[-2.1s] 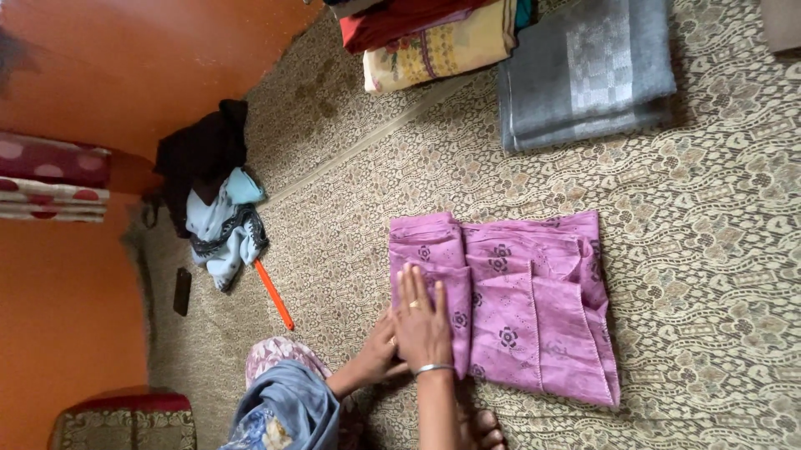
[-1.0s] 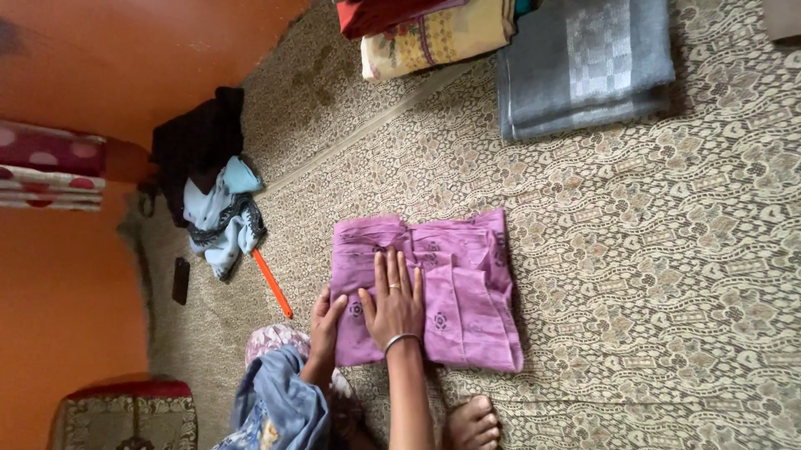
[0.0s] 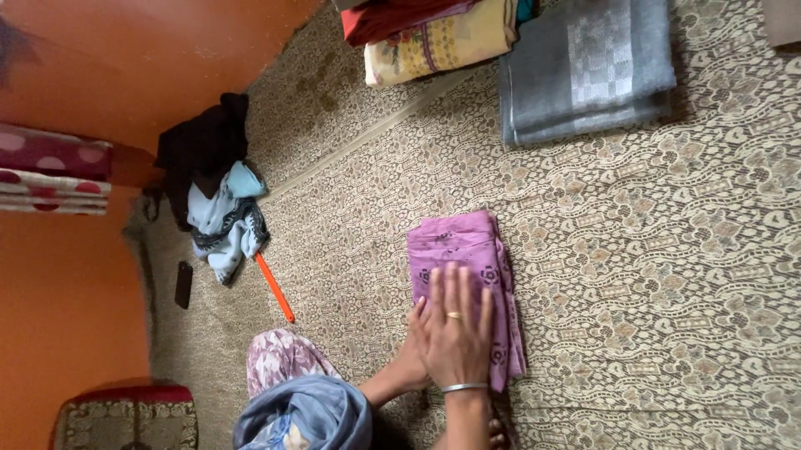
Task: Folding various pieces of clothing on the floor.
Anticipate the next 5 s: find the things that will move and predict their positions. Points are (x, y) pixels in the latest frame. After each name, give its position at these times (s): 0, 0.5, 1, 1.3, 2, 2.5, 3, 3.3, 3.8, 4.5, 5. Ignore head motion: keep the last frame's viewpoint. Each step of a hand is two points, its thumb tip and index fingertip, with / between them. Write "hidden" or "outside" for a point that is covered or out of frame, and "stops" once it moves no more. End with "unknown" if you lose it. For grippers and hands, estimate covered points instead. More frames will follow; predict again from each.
pink floral-print cloth: (466, 297) (466, 295) (464, 296) (442, 297) (449, 292) stops
left hand: (466, 355)/(460, 304) (463, 352)/(461, 307) (433, 316)/(403, 271) (410, 293)/(415, 274) (390, 309)/(405, 302) (453, 326)/(426, 275) (456, 342)/(422, 274) (437, 301)/(438, 261) (442, 264)/(441, 228) (432, 309)/(424, 272) (447, 267)/(446, 227)
right hand: (419, 309)/(446, 270) (440, 260)/(464, 218) (471, 295)/(510, 272) (442, 284)/(484, 267) (462, 334)/(460, 318) (418, 283)/(414, 248) (442, 259)/(454, 223) (446, 265)/(455, 224) (445, 262)/(455, 225) (451, 289)/(471, 256) (456, 288)/(470, 253)

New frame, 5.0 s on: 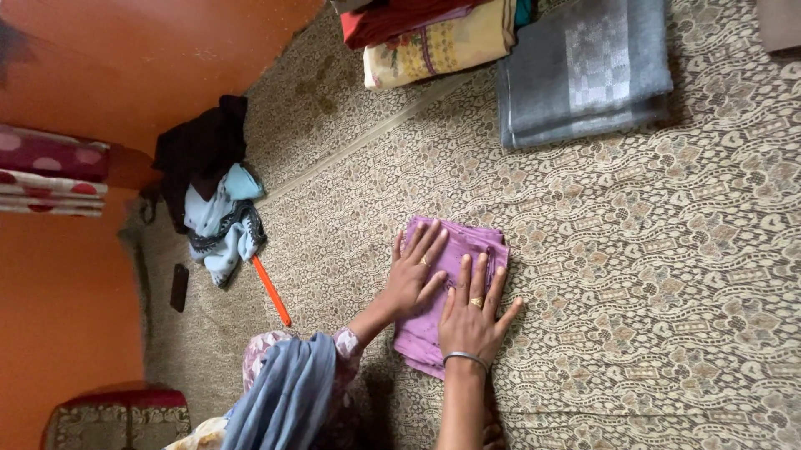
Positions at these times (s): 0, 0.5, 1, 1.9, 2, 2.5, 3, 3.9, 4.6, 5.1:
pink floral-print cloth: (451, 297) (453, 296) (451, 294) (443, 293) (443, 294) (448, 289) (448, 285) (435, 288) stops
left hand: (444, 270)/(444, 230) (416, 307)/(404, 271) (424, 288)/(416, 268) (367, 319)/(372, 291) (389, 295)/(400, 271) (419, 256)/(406, 221) (408, 244)/(398, 224) (412, 285)/(402, 256) (397, 261)/(386, 230) (406, 303)/(395, 268)
right hand: (453, 291)/(467, 256) (452, 289)/(469, 256) (453, 288)/(474, 258) (404, 305)/(400, 275) (412, 309)/(410, 277) (428, 288)/(449, 255) (428, 288)/(451, 255) (430, 296)/(438, 260) (428, 296)/(438, 260) (434, 299)/(439, 260)

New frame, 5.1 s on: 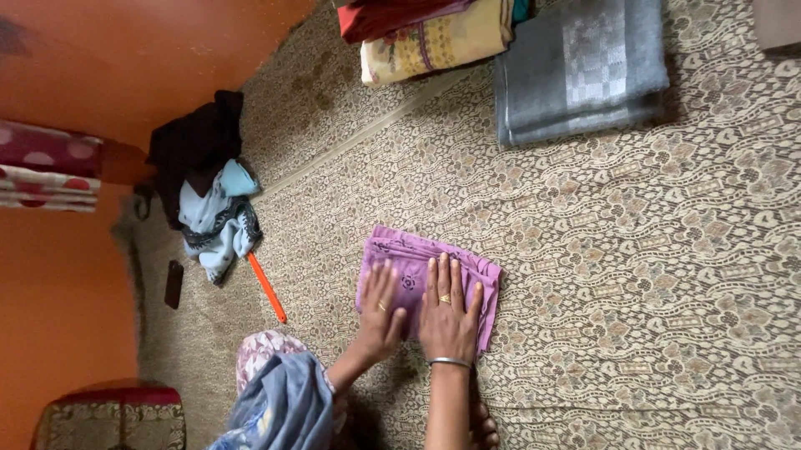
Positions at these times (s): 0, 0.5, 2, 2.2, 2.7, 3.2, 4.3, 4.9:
left hand: (399, 301)/(389, 266) (418, 279)/(416, 241) (387, 254)/(374, 224) (375, 263)/(355, 233) (429, 293)/(428, 252) (394, 232)/(389, 202) (370, 281)/(355, 250) (400, 269)/(385, 231)
right hand: (427, 298)/(433, 259) (424, 293)/(434, 258) (422, 294)/(432, 258) (423, 294)/(433, 258) (427, 297)/(434, 259) (421, 294)/(434, 259) (384, 280)/(389, 250) (413, 255)/(439, 221)

